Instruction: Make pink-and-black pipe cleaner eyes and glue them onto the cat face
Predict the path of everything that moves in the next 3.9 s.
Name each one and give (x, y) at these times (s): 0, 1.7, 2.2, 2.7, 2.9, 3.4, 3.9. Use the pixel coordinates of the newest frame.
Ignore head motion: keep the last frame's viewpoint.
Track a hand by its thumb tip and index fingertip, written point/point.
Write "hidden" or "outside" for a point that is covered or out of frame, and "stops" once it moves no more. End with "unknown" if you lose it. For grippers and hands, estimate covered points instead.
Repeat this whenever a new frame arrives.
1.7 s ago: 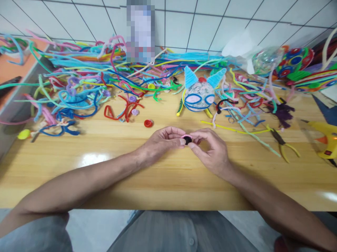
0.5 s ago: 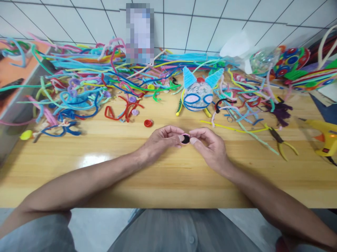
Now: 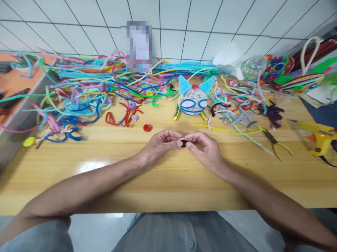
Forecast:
yellow hot glue gun: (319, 133) (322, 133) (321, 123) (321, 108) (313, 103) (246, 105) (240, 110)
left hand: (184, 143)/(180, 137) (189, 146)/(192, 141) stops
right hand: (186, 143)/(185, 140) (298, 131)/(315, 141) unknown

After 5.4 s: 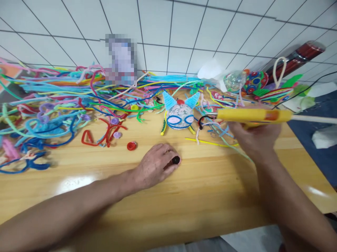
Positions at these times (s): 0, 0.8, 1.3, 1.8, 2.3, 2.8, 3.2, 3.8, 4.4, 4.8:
pink-and-black pipe cleaner eye: (176, 160) (177, 159) (176, 159) (176, 159) (206, 129) (194, 121) stops
yellow hot glue gun: (254, 115) (285, 132) (298, 139) stops
left hand: (177, 162)/(178, 159) (177, 162)/(179, 159) (178, 164)/(178, 155) (166, 149)/(170, 145) (174, 141)/(176, 126) (180, 126)/(185, 111) stops

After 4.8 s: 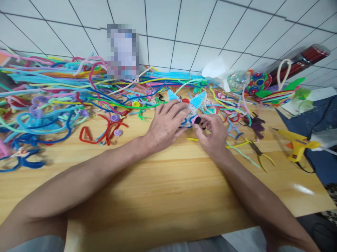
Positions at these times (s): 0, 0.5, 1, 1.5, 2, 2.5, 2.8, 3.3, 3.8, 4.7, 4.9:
right hand: (195, 124)/(197, 117) (194, 124)/(197, 117) (193, 126)/(201, 116) (195, 126)/(198, 125) (199, 124)/(198, 124) (195, 125)/(197, 125) (199, 125)/(199, 126) (196, 126)/(199, 116) (194, 124)/(197, 116) stops

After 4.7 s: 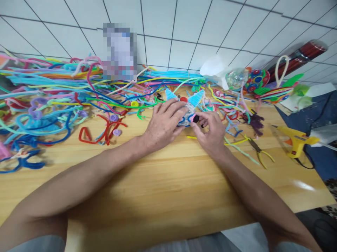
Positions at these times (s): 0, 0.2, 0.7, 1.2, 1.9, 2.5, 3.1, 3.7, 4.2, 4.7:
left hand: (183, 125)/(188, 110) (183, 125)/(188, 109) (183, 118)/(184, 100) (192, 122)/(195, 108) (187, 120)/(190, 111) (186, 119)/(189, 110) (190, 120)/(192, 111) (195, 123)/(194, 113) (194, 124)/(194, 113) (191, 122)/(193, 114)
right hand: (193, 122)/(194, 115) (193, 122)/(193, 114) (221, 125)/(223, 119) (205, 137)/(204, 137) (206, 136)/(204, 135) (206, 137)/(205, 137) (208, 137)/(207, 138) (207, 138)/(205, 137) (205, 128)/(205, 126) (195, 122)/(196, 120)

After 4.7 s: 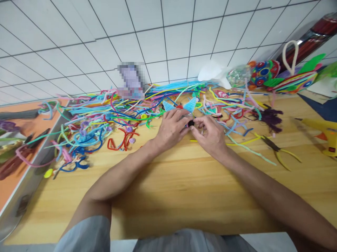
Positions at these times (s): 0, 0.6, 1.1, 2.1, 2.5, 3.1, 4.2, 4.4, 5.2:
left hand: (191, 126)/(192, 119) (190, 127)/(193, 120) (190, 125)/(195, 116) (148, 152)/(148, 149) (182, 132)/(184, 120) (181, 127)/(185, 117) stops
right hand: (193, 126)/(193, 124) (200, 136)/(198, 141) outside (205, 170)/(209, 175) (193, 130)/(196, 122) (189, 126)/(189, 122) (191, 126)/(187, 121) stops

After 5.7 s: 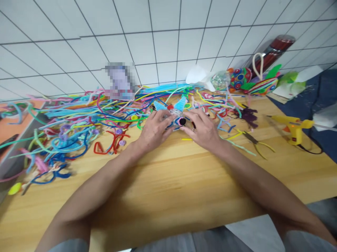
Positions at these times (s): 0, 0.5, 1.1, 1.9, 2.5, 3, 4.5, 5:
left hand: (174, 126)/(178, 116) (135, 131)/(129, 140) (139, 149)/(143, 146) (150, 149)/(151, 147) stops
right hand: (184, 126)/(182, 113) (180, 169)/(172, 175) (178, 169)/(175, 174) (179, 168)/(174, 172) (178, 168)/(174, 171) (179, 167)/(176, 171) (223, 101)/(222, 103) (225, 95)/(224, 97)

